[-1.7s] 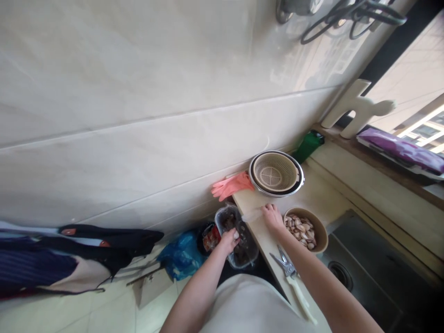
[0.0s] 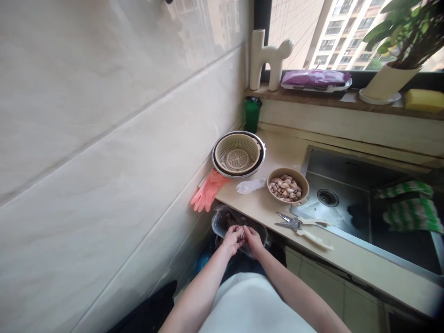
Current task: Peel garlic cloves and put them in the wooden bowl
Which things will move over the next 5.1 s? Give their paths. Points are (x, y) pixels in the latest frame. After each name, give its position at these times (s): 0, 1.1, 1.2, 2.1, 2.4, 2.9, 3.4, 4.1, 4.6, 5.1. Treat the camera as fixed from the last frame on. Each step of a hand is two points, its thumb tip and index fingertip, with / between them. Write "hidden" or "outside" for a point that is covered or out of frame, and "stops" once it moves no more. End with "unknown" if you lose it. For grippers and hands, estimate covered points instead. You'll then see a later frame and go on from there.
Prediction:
white-handled kitchen scissors: (300, 228) (300, 228) (300, 228) (300, 228) (300, 228) (300, 228) (300, 228) (300, 228) (293, 230) (269, 241)
garlic bulb: (241, 231) (239, 222) (238, 224) (242, 227) (264, 213) (290, 200) (294, 212) (262, 240) (245, 237) (240, 241)
left hand: (241, 228)/(239, 226) (241, 226)/(238, 219) (242, 228)/(239, 220) (244, 228)/(240, 225) (266, 213)/(259, 210) (288, 198)/(284, 196) (293, 200)/(293, 198) (256, 226)/(260, 229) (247, 229)/(247, 233) (241, 231)/(242, 236)
right hand: (244, 226)/(242, 230) (243, 222)/(242, 226) (244, 222)/(244, 227) (244, 233)/(248, 231) (271, 213)/(271, 218) (304, 192)/(298, 199) (302, 193)/(299, 205) (307, 232)/(304, 217) (301, 238)/(291, 226) (275, 247)/(274, 250)

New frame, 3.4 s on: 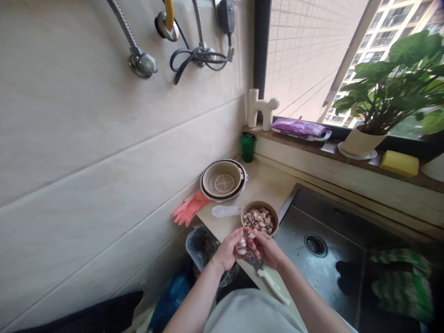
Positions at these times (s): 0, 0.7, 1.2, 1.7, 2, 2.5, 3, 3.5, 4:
white-handled kitchen scissors: (261, 268) (261, 268) (250, 266) (220, 270) stops
garlic bulb: (242, 245) (214, 267) (202, 260) (197, 262) (197, 264) (197, 269) (201, 268) (203, 271) (201, 278)
left hand: (244, 233)/(248, 232) (214, 251)/(218, 256) (205, 251)/(207, 256) (199, 252)/(201, 258) (201, 253)/(202, 259) (204, 257)/(205, 260) (205, 254)/(205, 258) (208, 257)/(206, 261) (207, 261)/(207, 265)
right hand: (254, 228)/(251, 240) (264, 272)/(267, 256) (252, 276)/(250, 262) (220, 277)/(223, 281) (220, 276)/(224, 287) (219, 278)/(222, 282) (217, 273)/(222, 287) (218, 273)/(224, 290) (221, 275)/(226, 285)

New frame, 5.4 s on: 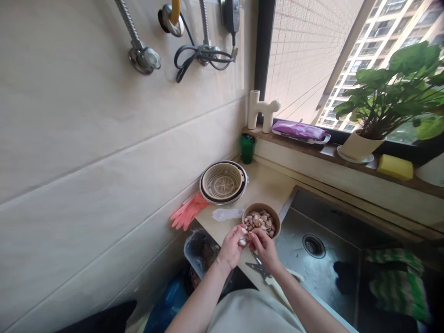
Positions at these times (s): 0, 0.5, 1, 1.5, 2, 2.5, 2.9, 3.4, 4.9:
white-handled kitchen scissors: (268, 276) (268, 276) (268, 276) (225, 279) (220, 282) (220, 284) (222, 284) hidden (257, 275)
garlic bulb: (243, 238) (237, 249) (212, 268) (202, 273) (198, 282) (200, 284) (202, 284) (201, 283) (208, 249)
left hand: (242, 227)/(245, 227) (245, 242)/(243, 241) (219, 259)/(214, 263) (208, 266)/(207, 270) (205, 269)/(205, 271) (206, 272)/(206, 273) (209, 272)/(208, 275) (208, 270)/(208, 269) (212, 251)/(212, 242)
right hand: (251, 234)/(250, 239) (249, 236)/(249, 240) (282, 293)/(277, 265) (235, 290)/(231, 287) (229, 295)/(226, 289) (230, 296)/(225, 293) (232, 296)/(229, 299) unknown

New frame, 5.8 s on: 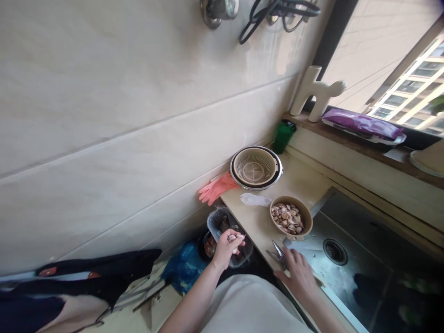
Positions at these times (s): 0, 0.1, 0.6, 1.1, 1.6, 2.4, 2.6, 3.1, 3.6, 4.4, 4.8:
white-handled kitchen scissors: (285, 264) (288, 264) (250, 258) (240, 259) (242, 260) (293, 265) stops
garlic bulb: (236, 240) (232, 239) (225, 245) (223, 248) (225, 250) (273, 215) (276, 216) (244, 230) (239, 229) stops
left hand: (244, 236)/(241, 236) (241, 236)/(238, 234) (230, 239)/(229, 239) (229, 241)/(226, 241) (233, 242)/(228, 244) (277, 217)/(274, 212) (279, 207)/(280, 208) (248, 233)/(247, 222) (239, 229)/(238, 220) (240, 228)/(241, 221) (245, 233)/(241, 221)
right hand: (277, 267)/(279, 250) (294, 281)/(295, 257) (258, 269)/(253, 260) (249, 269)/(245, 263) (250, 270)/(247, 269) (296, 283)/(297, 262) (292, 273)/(295, 255) (251, 239)/(247, 237) (253, 227)/(249, 228) (261, 227)/(259, 229) (271, 222)/(271, 218)

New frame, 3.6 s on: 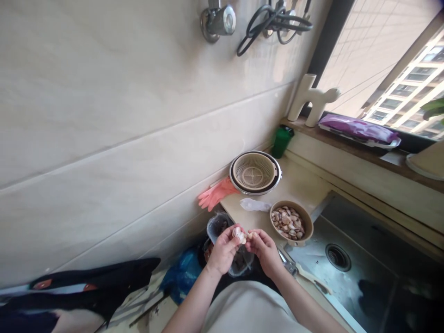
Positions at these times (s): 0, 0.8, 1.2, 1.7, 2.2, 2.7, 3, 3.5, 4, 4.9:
garlic bulb: (239, 236) (242, 236) (240, 235) (242, 238) (246, 237) (247, 239) (256, 241) (247, 238) (246, 241) (245, 243)
garlic clove: hidden hidden hidden hidden hidden (253, 234) (270, 232) hidden hidden hidden
left hand: (239, 237)/(239, 226) (241, 235)/(241, 228) (246, 241)/(242, 228) (246, 245)/(247, 232) (249, 244)/(249, 230) (251, 246)/(252, 233) (260, 249)/(260, 237) (254, 244)/(251, 234) (251, 248)/(251, 236) (245, 246)/(250, 236)
right hand: (254, 234)/(250, 235) (262, 233)/(260, 236) (271, 228)/(272, 224) (248, 233)/(246, 240) (248, 236)/(247, 240) (257, 233)/(256, 237) (275, 231)/(273, 234) (264, 232)/(265, 233) (253, 233)/(252, 244) (248, 239)/(248, 247)

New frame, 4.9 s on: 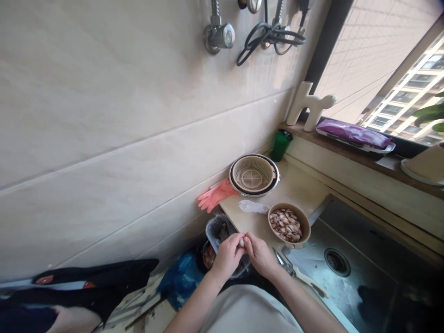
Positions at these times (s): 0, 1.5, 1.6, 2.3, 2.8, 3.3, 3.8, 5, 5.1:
white-handled kitchen scissors: (293, 271) (293, 271) (293, 271) (293, 271) (293, 271) (293, 271) (293, 271) (245, 262) (244, 263)
garlic bulb: (242, 242) (244, 239) (246, 239) (248, 245) (248, 246) (251, 243) (258, 240) (224, 244) (224, 244)
left hand: (242, 245)/(247, 236) (249, 245)/(247, 232) (250, 245)/(249, 234) (249, 251)/(253, 244) (247, 234)/(248, 241) (254, 231)/(250, 240) (263, 239)/(263, 237) (228, 244)/(228, 244) (228, 244)/(227, 244)
right hand: (245, 238)/(245, 247) (268, 232)/(271, 235) (256, 238)/(260, 244) (249, 240)/(247, 250) (250, 237)/(248, 250) (256, 235)/(256, 250) (263, 233)/(263, 250) (250, 275)/(248, 261) (249, 275)/(247, 262)

